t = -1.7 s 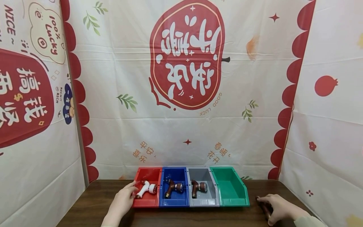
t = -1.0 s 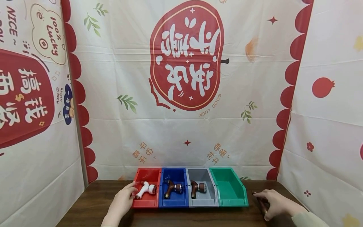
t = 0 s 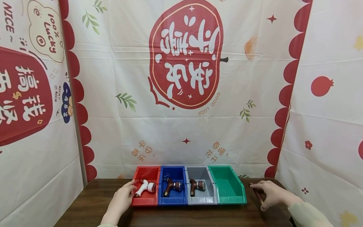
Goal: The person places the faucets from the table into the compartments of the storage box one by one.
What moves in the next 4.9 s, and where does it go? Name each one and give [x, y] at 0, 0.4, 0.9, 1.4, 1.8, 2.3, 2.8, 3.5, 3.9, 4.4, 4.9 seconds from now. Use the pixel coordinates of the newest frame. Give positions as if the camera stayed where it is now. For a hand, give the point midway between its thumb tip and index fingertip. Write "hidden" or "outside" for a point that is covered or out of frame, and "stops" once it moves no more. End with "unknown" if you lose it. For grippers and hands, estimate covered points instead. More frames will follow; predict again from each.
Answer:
dark brown faucet: [258, 194] [257, 192] [255, 189] [254, 186] [251, 185] [248, 183] [244, 180] [241, 178] [240, 177] [238, 176] [236, 174]
right hand: [262, 198] [261, 196] [258, 193] [256, 191] [254, 190] [251, 188] [248, 185] [245, 183] [244, 182] [242, 181] [239, 179]

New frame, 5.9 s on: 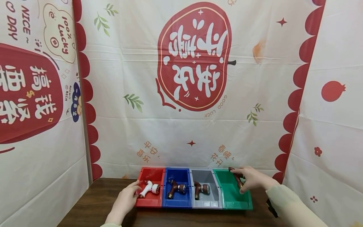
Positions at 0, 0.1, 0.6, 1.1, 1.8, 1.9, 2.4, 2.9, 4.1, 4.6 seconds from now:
dark brown faucet: [237, 178] [237, 178] [235, 178] [233, 177] [232, 177] [231, 177] [229, 178] [228, 179] stops
right hand: [241, 183] [241, 183] [239, 183] [236, 182] [235, 182] [234, 182] [232, 182] [232, 182] stops

